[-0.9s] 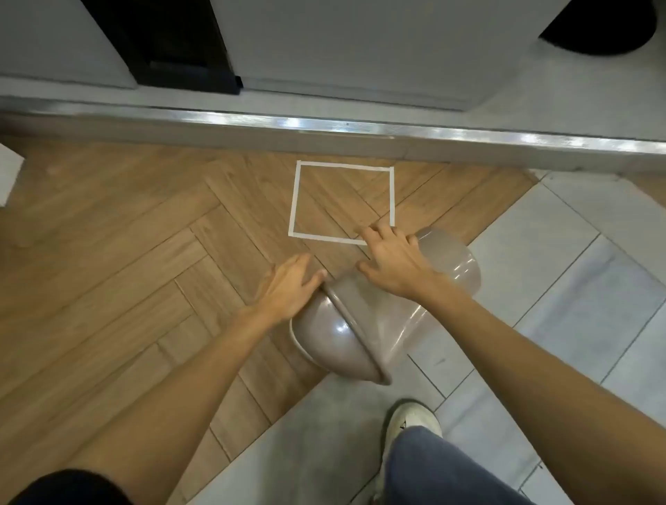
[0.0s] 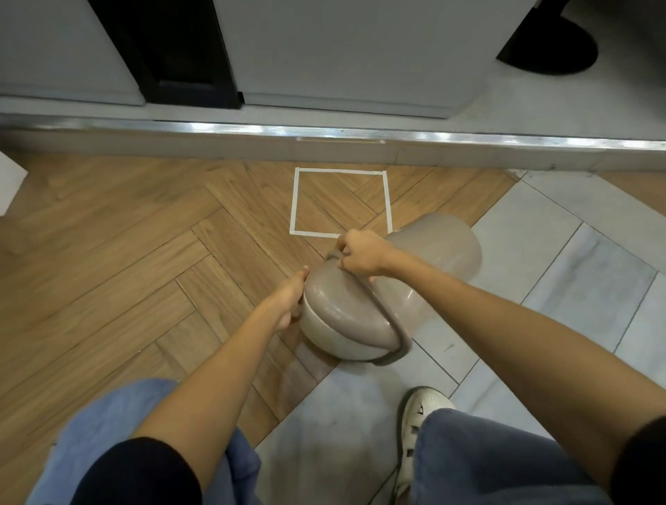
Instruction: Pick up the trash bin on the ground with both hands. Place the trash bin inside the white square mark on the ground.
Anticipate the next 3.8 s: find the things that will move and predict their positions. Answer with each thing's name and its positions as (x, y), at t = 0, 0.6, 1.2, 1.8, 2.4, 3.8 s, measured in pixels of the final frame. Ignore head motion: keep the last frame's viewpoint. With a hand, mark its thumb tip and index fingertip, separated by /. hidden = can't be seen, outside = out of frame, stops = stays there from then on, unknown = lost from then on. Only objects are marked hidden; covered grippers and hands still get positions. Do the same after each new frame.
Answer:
beige trash bin with white swing lid: (387, 289) (352, 237) (362, 230) (367, 232) (355, 196) (346, 135)
left hand: (306, 266)/(322, 284) (263, 205)/(298, 234) (302, 164)/(312, 197) (302, 223)/(314, 234) (294, 213)/(305, 205) (297, 126)/(304, 136)
right hand: (339, 258)/(341, 260) (389, 170)/(375, 172) (422, 196)/(402, 186) (438, 210)/(432, 201) (391, 217)/(391, 184) (373, 128)/(382, 123)

